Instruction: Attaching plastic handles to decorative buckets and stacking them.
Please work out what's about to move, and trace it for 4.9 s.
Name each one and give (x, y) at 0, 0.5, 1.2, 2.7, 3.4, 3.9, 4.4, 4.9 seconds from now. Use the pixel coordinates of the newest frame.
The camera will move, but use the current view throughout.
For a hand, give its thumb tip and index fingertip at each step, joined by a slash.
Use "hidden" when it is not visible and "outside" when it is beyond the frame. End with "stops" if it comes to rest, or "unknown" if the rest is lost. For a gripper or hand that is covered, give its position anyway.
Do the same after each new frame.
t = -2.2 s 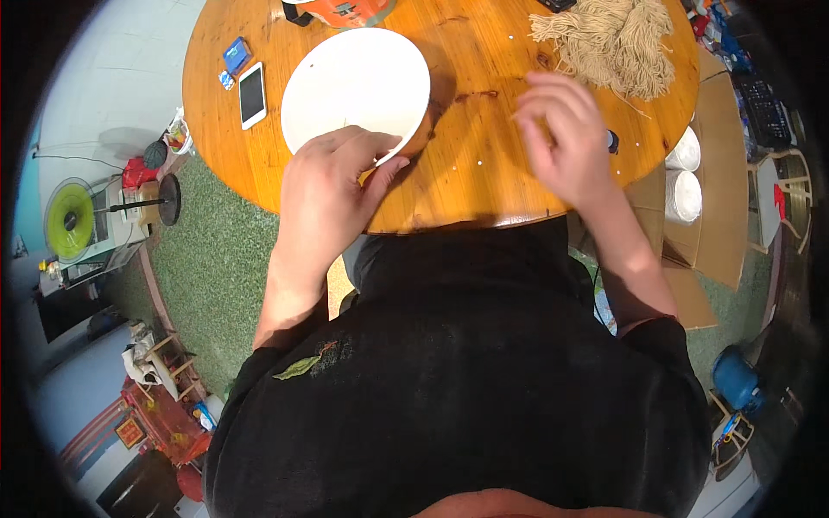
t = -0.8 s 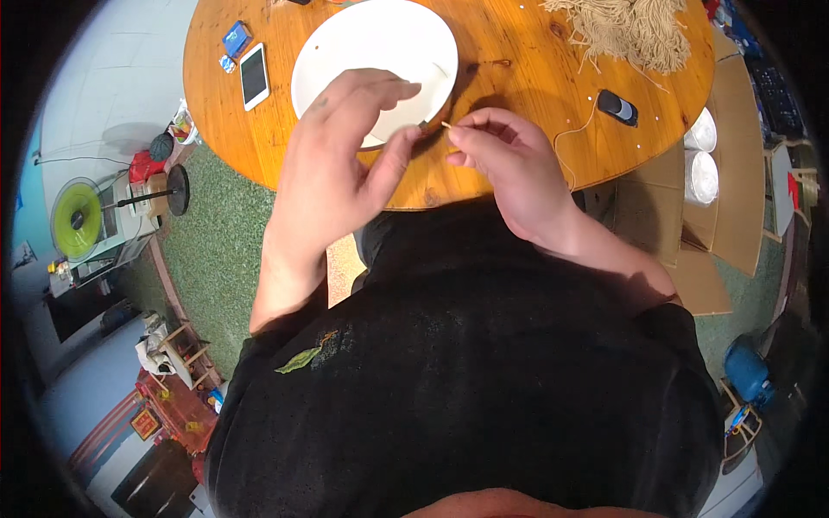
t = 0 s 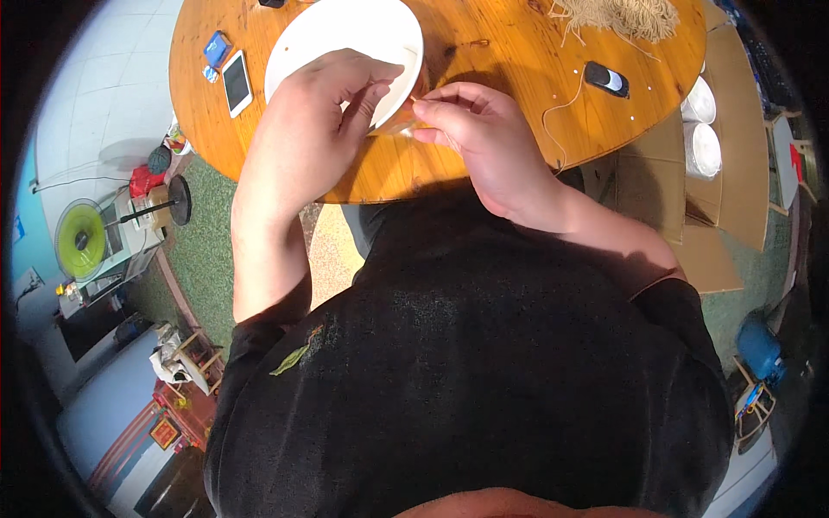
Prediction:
white plastic bucket: (347, 62) (347, 62) (350, 59) (372, 67) stops
beige string handle: (420, 102) (418, 100) (412, 104) (448, 120) (420, 90) (442, 85) (437, 102) (444, 103)
left hand: (379, 91)/(389, 73) (379, 92)/(388, 73) (387, 96)/(391, 93) (411, 117)/(411, 96) (422, 115)/(417, 79) (422, 104)/(417, 67) (426, 110)/(421, 86) (435, 134)/(426, 104)
right hand: (421, 104)/(413, 107) (418, 96)/(407, 102) (411, 107)/(403, 112) (468, 121)/(465, 110) (436, 91)/(427, 77) (456, 124)/(463, 109) (446, 115)/(453, 111) (454, 110)/(450, 110)

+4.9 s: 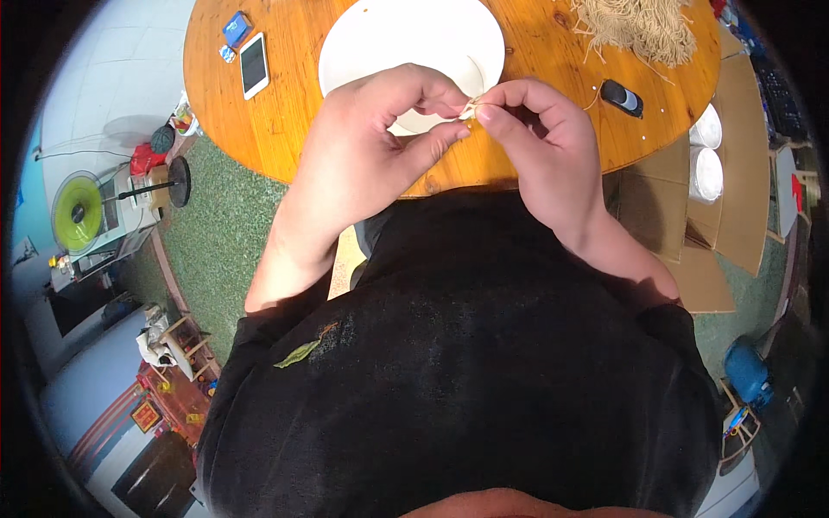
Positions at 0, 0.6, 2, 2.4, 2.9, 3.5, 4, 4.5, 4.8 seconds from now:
white plastic bucket: (412, 61) (411, 58) (407, 66) (434, 72) (421, 61) (408, 59) (415, 66) (422, 70) (422, 75)
beige string handle: (473, 104) (477, 101) (468, 110) (473, 127) (477, 68) (473, 80) (462, 80) (469, 96) (492, 81)
left hand: (461, 133)/(455, 103) (461, 124)/(461, 111) (418, 140)/(418, 138) (455, 124)/(465, 120) (459, 98)/(462, 91) (438, 93)/(439, 74) (444, 93)/(444, 70) (454, 95)/(457, 72) (482, 99)/(486, 68)
right hand: (481, 112)/(477, 112) (475, 121)/(486, 100) (509, 83)/(511, 78) (471, 60)/(459, 56) (472, 111)/(485, 98) (481, 110)/(479, 113) (475, 102)/(470, 97) (481, 105)/(479, 111) (492, 112)/(483, 112)

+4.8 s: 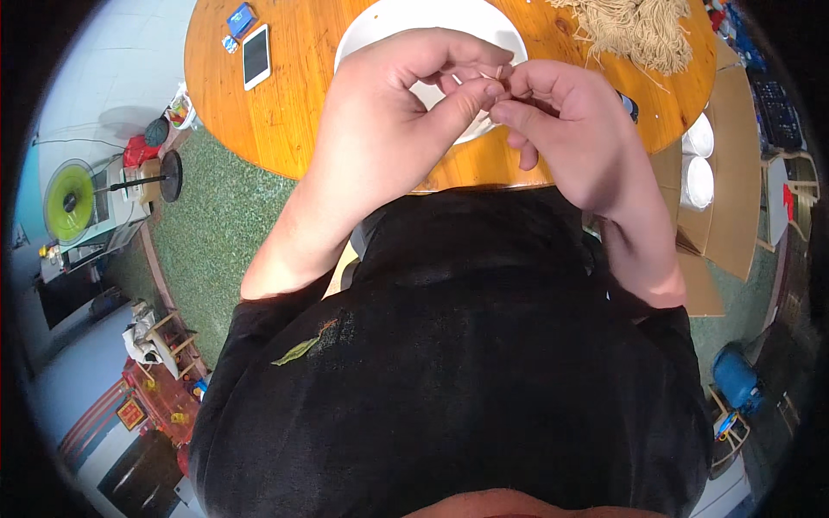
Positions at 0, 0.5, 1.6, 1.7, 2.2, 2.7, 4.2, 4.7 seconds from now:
white plastic bucket: (431, 67) (448, 72) (457, 76) (457, 76) (457, 74) (454, 75) (452, 75) (408, 70)
beige string handle: (497, 78) (537, 100) (548, 115) (549, 115) (543, 122) (539, 124) (533, 146) (481, 117)
left hand: (487, 93)/(493, 65) (510, 121)/(518, 78) (516, 131)/(521, 79) (518, 132)/(521, 80) (511, 124)/(518, 81) (520, 128)/(518, 97) (496, 188)/(503, 141) (327, 131)/(342, 122)
right hand: (496, 108)/(487, 107) (530, 116)/(517, 115) (536, 129)/(536, 126) (533, 125)/(532, 123) (535, 133)/(532, 125) (531, 132)/(543, 126) (520, 174)/(533, 164) (656, 127)/(625, 79)

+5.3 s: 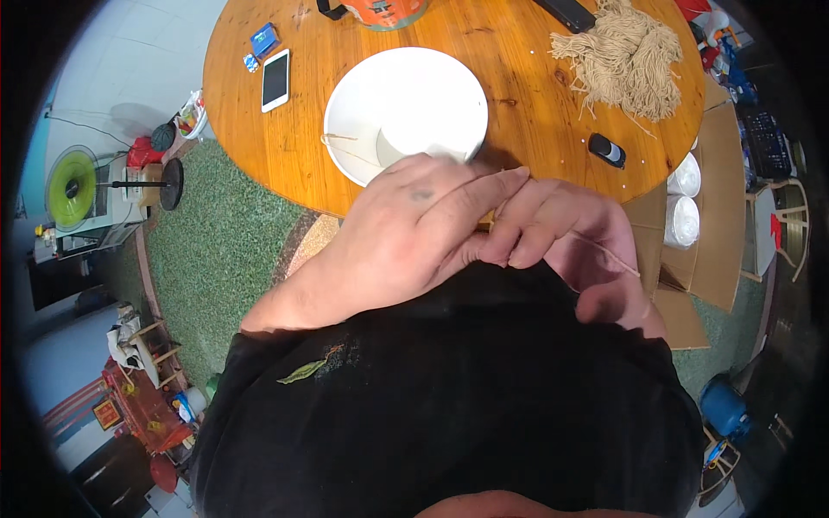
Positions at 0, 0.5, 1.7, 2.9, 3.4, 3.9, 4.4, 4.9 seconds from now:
white plastic bucket: (405, 122) (444, 129) (437, 103) (450, 112) (450, 112) (450, 112) (451, 114) (447, 105)
beige string handle: (570, 233) (468, 194) (493, 139) (538, 162) (489, 181) (480, 181) (524, 121) (518, 129)
left hand: (496, 240)/(510, 174) (442, 199)/(450, 179) (424, 183)/(432, 148) (528, 229)/(527, 231) (495, 214)/(493, 215) (479, 223)/(477, 223) (486, 185)/(479, 147) (475, 171)/(480, 148)
right hand: (582, 320)/(526, 248) (535, 207)/(547, 159) (566, 163)/(547, 152) (535, 241)/(529, 217) (505, 229)/(513, 198) (490, 239)/(489, 201) (545, 153)/(553, 154) (500, 171)/(509, 174)

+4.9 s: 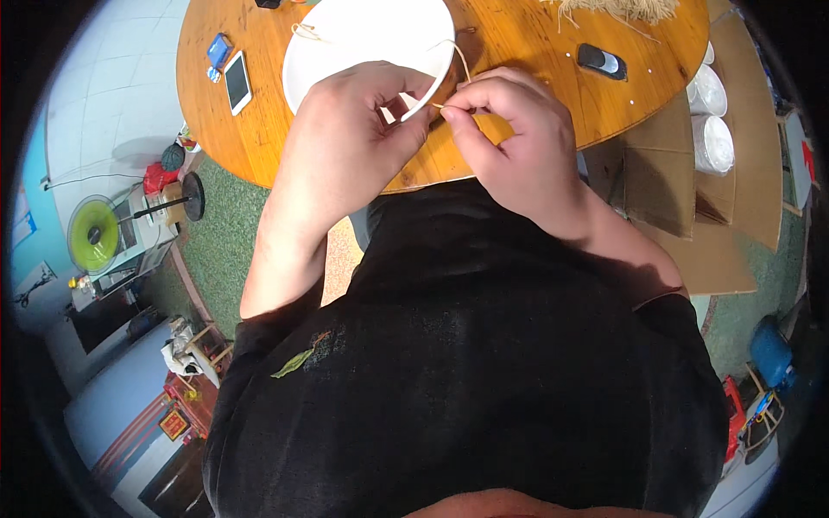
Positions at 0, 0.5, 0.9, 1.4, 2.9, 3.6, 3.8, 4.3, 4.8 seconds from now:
beige string handle: (460, 54) (460, 53) (458, 53) (460, 55) (456, 59) (462, 60) (463, 43) (448, 69) (446, 68)
left hand: (424, 116)/(425, 89) (428, 114)/(425, 88) (425, 113)/(423, 90) (429, 114)/(422, 84) (416, 111)/(418, 80) (410, 94)/(419, 84) (423, 75)/(425, 67) (425, 83)/(427, 83) (427, 83)/(429, 78)
right hand: (452, 109)/(464, 109) (447, 107)/(459, 105) (446, 105)/(460, 102) (445, 109)/(457, 104) (445, 101)/(447, 96) (442, 103)/(450, 100) (440, 105)/(453, 100) (457, 104)/(470, 90) (452, 98)/(463, 78)

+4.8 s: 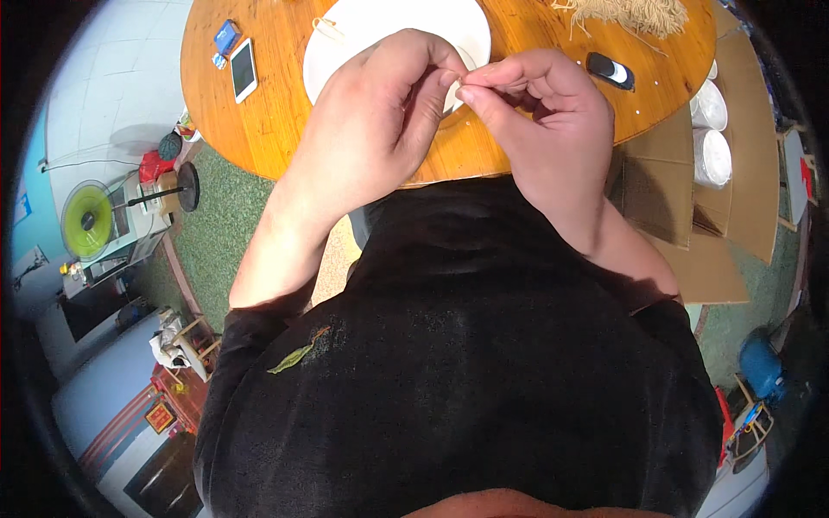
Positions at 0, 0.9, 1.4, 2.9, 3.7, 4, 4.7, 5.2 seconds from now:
white plastic bucket: (396, 56) (403, 61) (405, 55) (408, 72) (416, 67) (413, 68) (416, 68) (407, 69)
beige string handle: (466, 65) (474, 76) (487, 77) (476, 98) (476, 119) (477, 120) (481, 111) (467, 102)
left hand: (447, 77)/(448, 72) (455, 93)/(457, 81) (458, 106)/(485, 78) (451, 95)/(463, 97) (449, 81)/(445, 82) (453, 85)/(447, 80) (450, 91)/(442, 78) (410, 105)/(440, 83)
right hand: (469, 94)/(482, 76) (478, 94)/(494, 82) (491, 94)/(498, 82) (476, 111)/(494, 98) (489, 160)/(500, 153) (499, 153)/(514, 148) (484, 142)/(483, 125) (490, 106)/(491, 100)

